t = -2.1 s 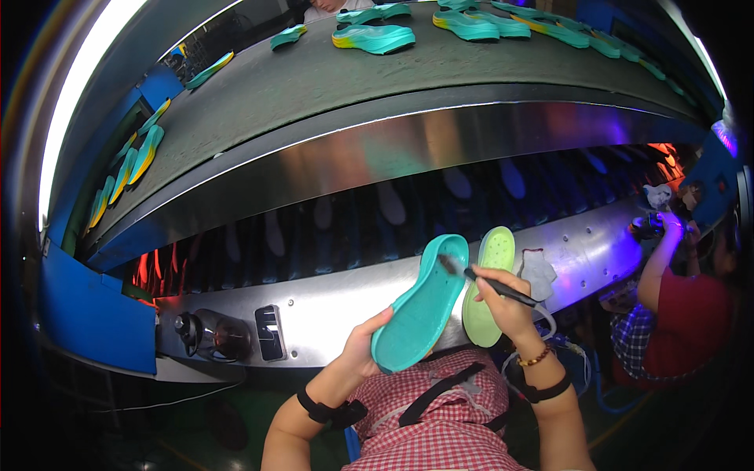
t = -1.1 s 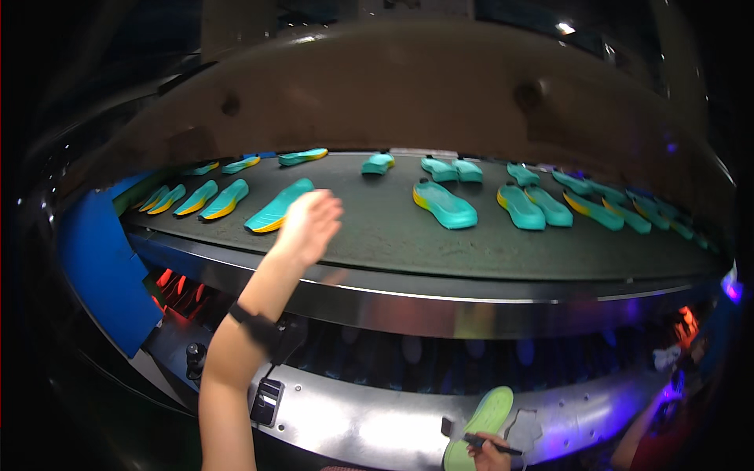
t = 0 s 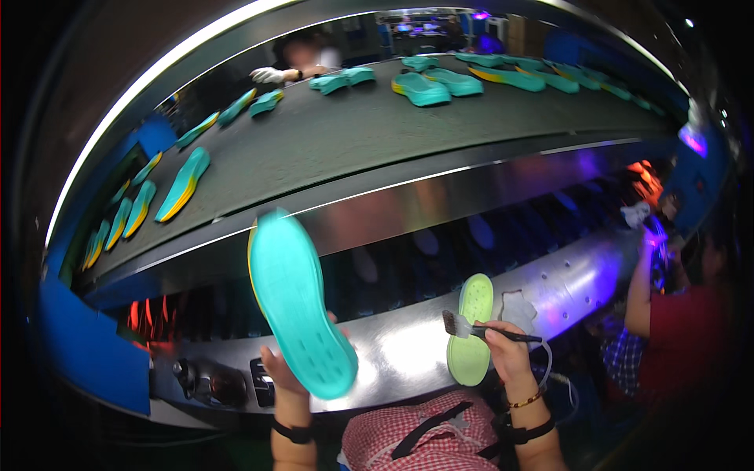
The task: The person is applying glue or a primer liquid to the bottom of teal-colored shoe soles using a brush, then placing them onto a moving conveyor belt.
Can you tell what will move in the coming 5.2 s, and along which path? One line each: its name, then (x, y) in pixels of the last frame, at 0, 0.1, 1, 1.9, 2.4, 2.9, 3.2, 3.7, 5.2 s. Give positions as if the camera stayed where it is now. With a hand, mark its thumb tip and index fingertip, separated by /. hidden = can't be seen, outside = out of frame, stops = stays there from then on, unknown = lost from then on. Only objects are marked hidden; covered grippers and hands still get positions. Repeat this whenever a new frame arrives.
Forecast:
teal and yellow shoe sole: (297, 304) (326, 349) (386, 364) (332, 345) (330, 340) (394, 316) (419, 348) (403, 363) (351, 347)
black glue brush with feed tube: (490, 332) (486, 333) (438, 375) (447, 380) (448, 389) (442, 385) (450, 386) (462, 381) (431, 403)
left hand: (268, 344)/(313, 309) (284, 356)/(339, 324) (337, 344)/(385, 331) (279, 346)/(333, 315) (271, 336)/(334, 306) (347, 349)/(385, 334) (376, 356)/(409, 353) (358, 354)/(388, 358) (294, 335)/(344, 304)
right hand: (488, 334)/(483, 324) (484, 336)/(480, 325) (424, 384)/(415, 375) (429, 391)/(421, 379) (436, 399)/(421, 388) (427, 398)/(415, 386) (441, 401)/(422, 395) (453, 390)/(436, 383) (418, 400)/(403, 388)

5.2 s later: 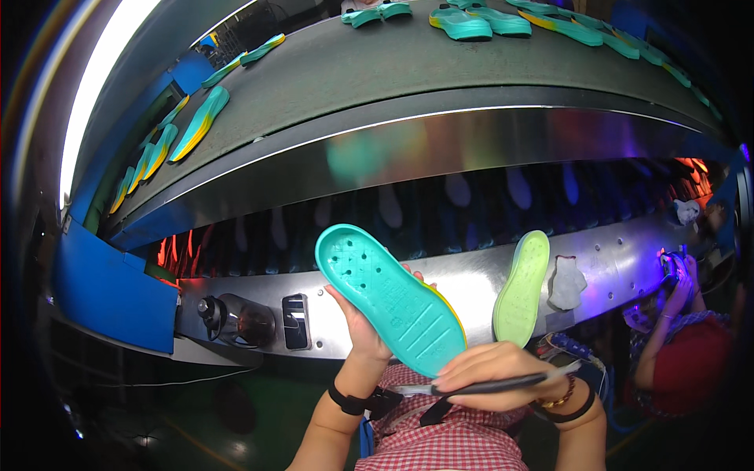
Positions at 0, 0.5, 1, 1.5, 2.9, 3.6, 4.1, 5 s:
teal and yellow shoe sole: (391, 301) (379, 283) (411, 253) (430, 240) (449, 311) (453, 292) (448, 298) (408, 260)
black glue brush with feed tube: (474, 386) (489, 371) (473, 361) (490, 354) (525, 352) (510, 313) (478, 312) (546, 331)
left hand: (327, 284)/(389, 251) (311, 277)/(384, 244) (357, 294)/(417, 260) (371, 280)/(426, 255) (426, 310)/(443, 301) (425, 302)/(448, 290) (427, 306)/(448, 296) (349, 292)/(382, 266)
right hand: (459, 379)/(447, 364) (482, 378)/(471, 363) (469, 366)/(460, 349) (479, 364)/(468, 350) (514, 363)/(497, 350) (499, 317)/(496, 305) (468, 323)/(476, 296) (567, 312)/(536, 324)

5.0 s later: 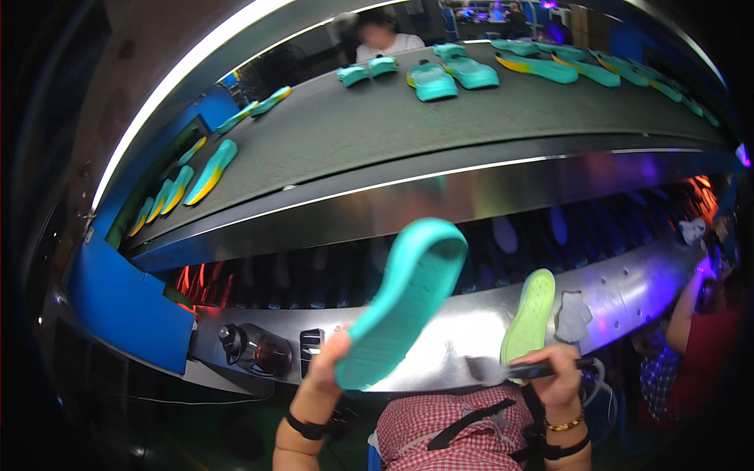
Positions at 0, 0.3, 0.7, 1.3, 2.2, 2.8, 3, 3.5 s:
teal and yellow shoe sole: (403, 304) (257, 141) (247, 157) stops
teal and yellow shoe sole: (431, 81) (431, 81) (431, 81) (432, 87) (394, 143) (361, 194) (357, 269) (437, 371)
black glue brush with feed tube: (525, 371) (528, 343) (532, 336) (506, 339) (494, 285) (532, 372) (536, 373) (475, 361)
left hand: (341, 332)/(374, 310) (219, 193)/(257, 163) (308, 135)/(302, 130) (417, 126)/(411, 118) (402, 210)/(383, 182) (327, 243)/(334, 218) (336, 306)/(373, 283) (398, 345)/(451, 350)
right hand: (547, 354)/(516, 365) (554, 332)/(528, 336) (539, 333)/(524, 327) (525, 351)/(522, 340) (489, 288)/(488, 278) (524, 373)/(525, 361) (529, 373)/(531, 361) (467, 364)/(466, 351)

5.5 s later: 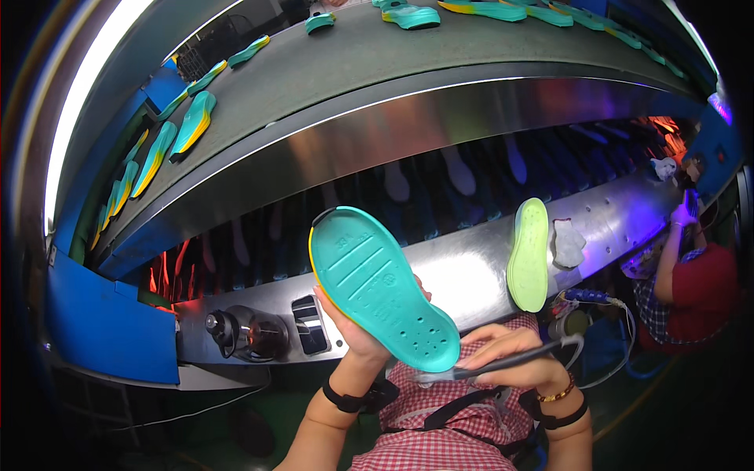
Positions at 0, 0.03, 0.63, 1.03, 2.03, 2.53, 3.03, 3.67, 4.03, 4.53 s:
teal and yellow shoe sole: (379, 290) (380, 288) (471, 311) (459, 332) (412, 295) (410, 299) (391, 271) (425, 241) (432, 231) (473, 315)
black glue brush with feed tube: (490, 365) (494, 357) (479, 386) (507, 378) (490, 323) (475, 322) (493, 352) (478, 352) (482, 346) (497, 356)
left hand: (312, 289)/(390, 256) (314, 288)/(393, 255) (417, 320)/(450, 308) (429, 323)/(455, 327) (357, 274)/(426, 264) (354, 281)/(417, 263) (341, 263)/(408, 241) (374, 276)/(425, 255) (372, 269)/(426, 251) (439, 306)/(461, 310)
right hand: (482, 371)/(474, 354) (483, 368)/(475, 350) (471, 402)/(456, 391) (493, 386)/(474, 378) (483, 334)/(479, 315) (456, 351)/(448, 331) (480, 365)/(471, 350) (469, 357)/(456, 340) (467, 368)/(454, 350) (495, 373)/(469, 366)

